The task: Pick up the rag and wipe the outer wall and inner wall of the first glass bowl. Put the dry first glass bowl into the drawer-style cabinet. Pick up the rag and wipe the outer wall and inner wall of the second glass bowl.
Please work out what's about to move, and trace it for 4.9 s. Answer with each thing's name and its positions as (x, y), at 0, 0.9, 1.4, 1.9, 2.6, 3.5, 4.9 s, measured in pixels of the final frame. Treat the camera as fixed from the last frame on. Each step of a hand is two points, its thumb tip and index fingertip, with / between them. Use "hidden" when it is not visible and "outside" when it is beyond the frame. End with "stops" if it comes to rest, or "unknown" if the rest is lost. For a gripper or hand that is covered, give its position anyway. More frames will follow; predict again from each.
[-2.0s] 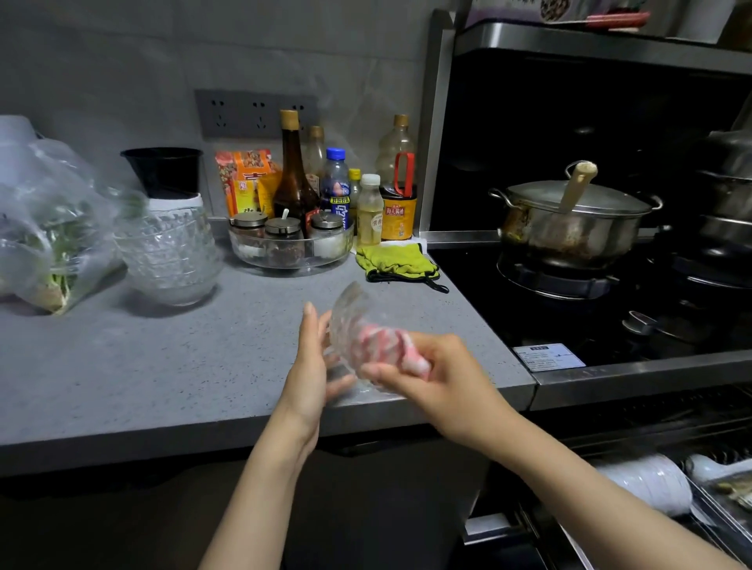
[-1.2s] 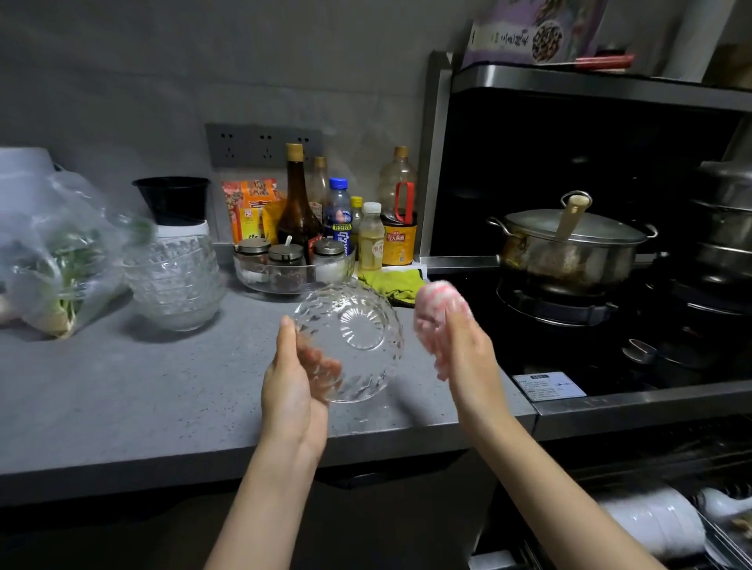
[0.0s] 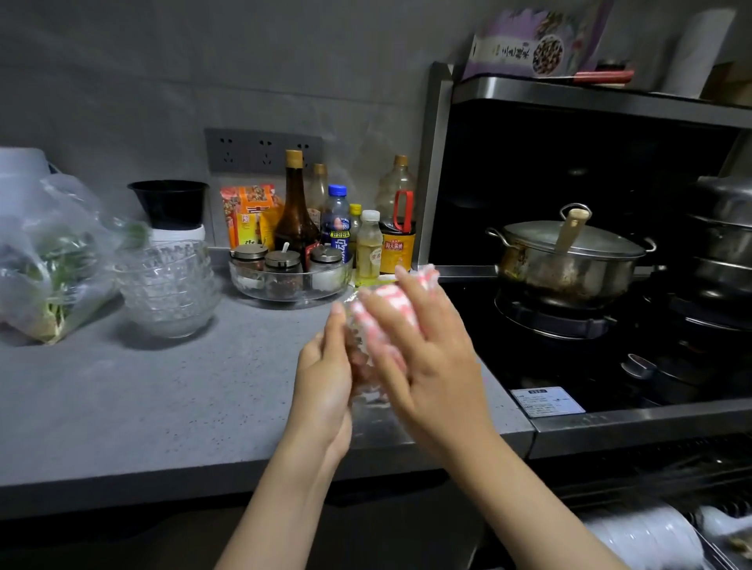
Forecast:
clear patterned glass bowl: (371, 350) (418, 357) (678, 517) outside outside outside outside
pink and white striped rag: (394, 310) (467, 391) (467, 391) (467, 391) (467, 391) (467, 391) (451, 375)
left hand: (336, 301)/(373, 323) (368, 321)/(374, 354) (627, 453)/(629, 488) outside/(579, 544) outside/(579, 550) outside/(578, 557) (405, 376)/(412, 368)
right hand: (374, 329)/(361, 288) (483, 371)/(472, 349) (725, 520)/(682, 523) outside outside outside (448, 384)/(459, 391)

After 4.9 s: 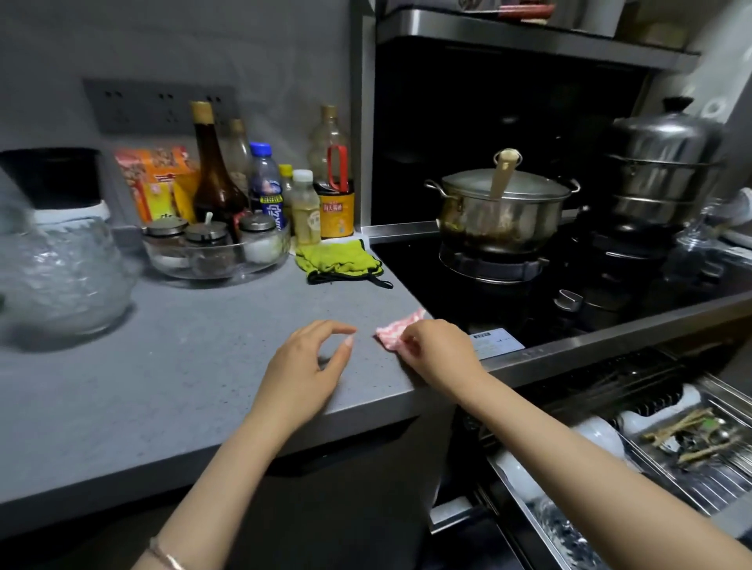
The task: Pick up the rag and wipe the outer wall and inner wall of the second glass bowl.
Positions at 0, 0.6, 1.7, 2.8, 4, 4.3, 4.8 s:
clear patterned glass bowl: (53, 256) (53, 256) (30, 251) (341, 282) (347, 329) (347, 344) (322, 353)
pink and white striped rag: (399, 331) (275, 312) (166, 323) (352, 236) (393, 315) (401, 326) (345, 314)
left hand: (351, 338)/(357, 330) (250, 293)/(257, 292) (39, 258)/(49, 269) (315, 236)/(330, 277) (279, 280)/(301, 338) (278, 289)/(318, 336) (248, 290)/(276, 357)
right hand: (397, 341)/(408, 346) (294, 293)/(285, 296) (154, 307)/(147, 318) (366, 224)/(335, 206) (374, 249)/(357, 294) (364, 256)/(398, 309) (344, 289)/(306, 278)

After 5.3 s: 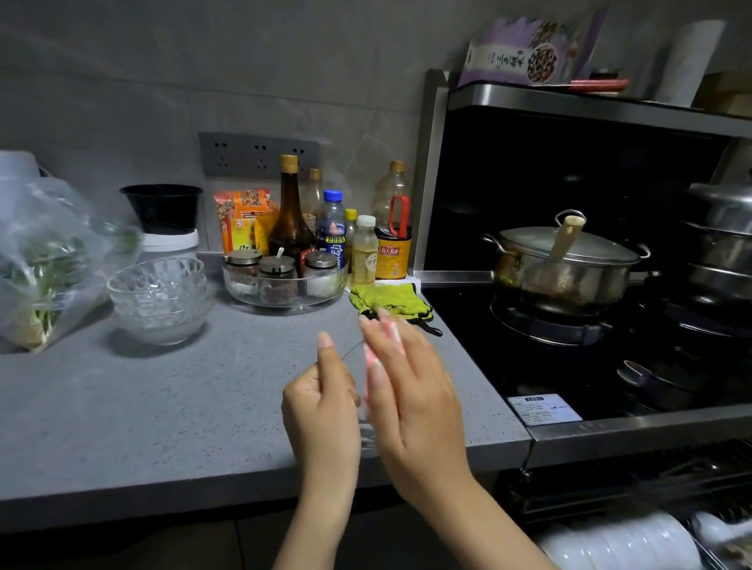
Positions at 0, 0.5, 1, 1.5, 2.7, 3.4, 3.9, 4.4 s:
clear patterned glass bowl: (370, 402) (383, 417) (395, 426) (382, 420) (403, 425) (381, 408) (386, 417) (395, 421)
pink and white striped rag: (381, 350) (434, 400) (420, 396) (395, 378) (439, 395) (419, 381) (427, 393) (453, 410)
left hand: (328, 334)/(358, 402) (328, 339)/(345, 407) (399, 340)/(357, 417) (343, 354)/(362, 421) (377, 335)/(386, 410) (323, 351)/(337, 417) (335, 344)/(341, 424) (333, 340)/(355, 401)
right hand: (378, 357)/(360, 318) (406, 325)/(415, 396) (409, 333)/(415, 404) (408, 362)/(380, 328) (410, 332)/(437, 403) (429, 365)/(394, 324) (422, 338)/(387, 355) (424, 326)/(441, 404)

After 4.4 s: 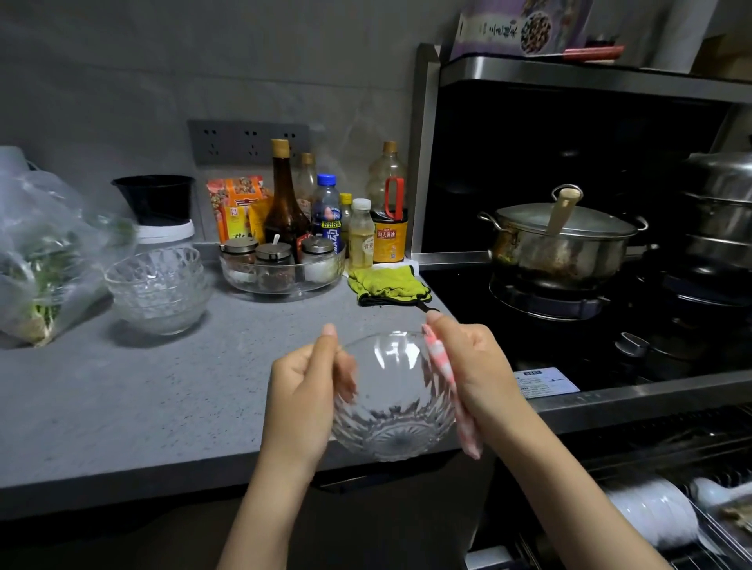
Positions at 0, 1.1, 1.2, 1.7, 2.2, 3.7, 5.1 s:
clear patterned glass bowl: (392, 395) (364, 392) (364, 394) (378, 387) (384, 396) (389, 358) (377, 377)
pink and white striped rag: (449, 382) (388, 347) (388, 353) (438, 388) (429, 372) (432, 368) (369, 408)
left hand: (329, 319)/(354, 378) (341, 331)/(338, 394) (347, 331)/(338, 399) (318, 336)/(354, 354) (352, 318)/(361, 376) (348, 308)/(360, 301) (339, 354)/(350, 334)
right hand: (419, 302)/(437, 377) (386, 347)/(365, 313) (380, 341)/(360, 312) (428, 308)/(412, 369) (429, 310)/(397, 364) (449, 302)/(424, 373) (361, 429)/(356, 417)

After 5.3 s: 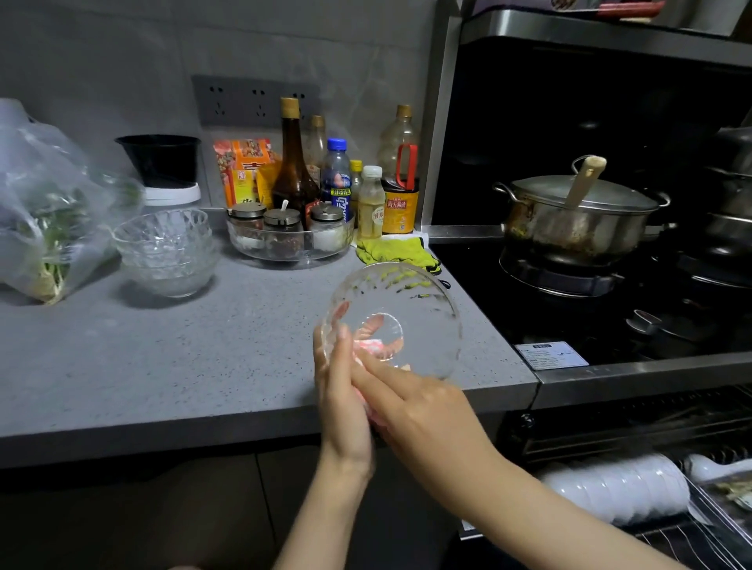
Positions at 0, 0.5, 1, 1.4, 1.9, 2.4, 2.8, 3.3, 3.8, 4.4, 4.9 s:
clear patterned glass bowl: (392, 330) (380, 343) (386, 348) (392, 336) (393, 336) (389, 331) (389, 339) (393, 344) (399, 390) (388, 345) (379, 338)
pink and white striped rag: (369, 362) (357, 374) (366, 376) (369, 367) (368, 366) (370, 364) (377, 372) (368, 378) (419, 400) (376, 376) (378, 370)
left hand: (355, 322)/(364, 300) (335, 330)/(356, 307) (341, 327)/(360, 308) (373, 330)/(372, 306) (376, 330)/(386, 309) (376, 328)/(377, 304) (383, 339)/(366, 299) (373, 327)/(376, 298) (389, 336)/(405, 338) (345, 312)/(371, 302) (331, 300)/(360, 293)
right hand: (368, 389)/(345, 359) (365, 410)/(344, 372) (366, 406)/(352, 378) (357, 393)/(348, 362) (359, 390)/(348, 363) (359, 385)/(347, 357) (361, 394)/(353, 369) (357, 399)/(342, 363) (416, 432)/(397, 352) (364, 420)/(371, 373) (370, 376)/(359, 375)

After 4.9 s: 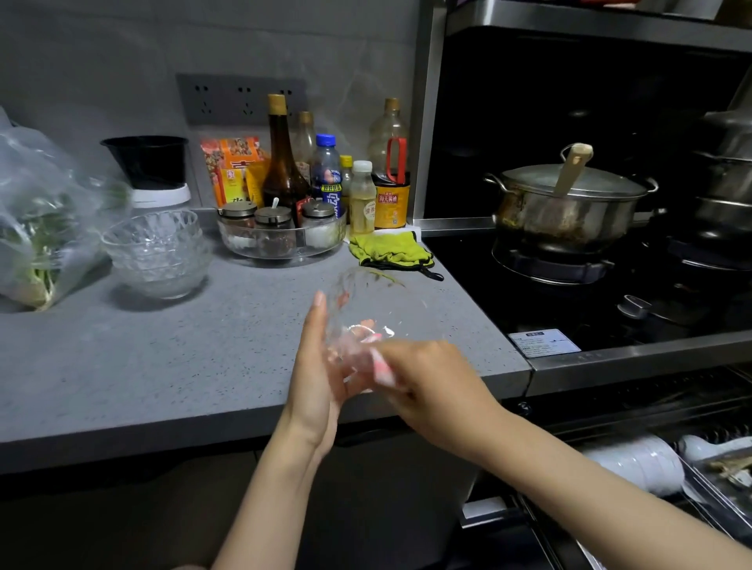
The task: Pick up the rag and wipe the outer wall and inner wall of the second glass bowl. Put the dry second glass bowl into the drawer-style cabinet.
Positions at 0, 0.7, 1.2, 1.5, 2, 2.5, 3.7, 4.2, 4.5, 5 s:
clear patterned glass bowl: (371, 331) (365, 317) (365, 322) (357, 302) (363, 304) (368, 291) (457, 326) (693, 450) (698, 477) (658, 537)
pink and white striped rag: (371, 362) (417, 325) (385, 275) (372, 313) (382, 293) (390, 265) (471, 332) stops
left hand: (322, 294)/(352, 287) (303, 289)/(347, 288) (305, 276)/(344, 280) (297, 268)/(352, 284) (308, 264)/(351, 282) (323, 247)/(377, 263) (433, 277)/(440, 304) (655, 385)/(628, 427) (629, 467)/(603, 442) (639, 548)/(583, 472)
right hand: (363, 369)/(353, 368) (413, 298)/(389, 304) (373, 302)/(362, 246) (361, 345)/(349, 288) (371, 317)/(358, 262) (361, 302)/(345, 255) (530, 311)/(506, 290) outside/(726, 437) (715, 457)/(687, 452) (642, 497)/(646, 510)

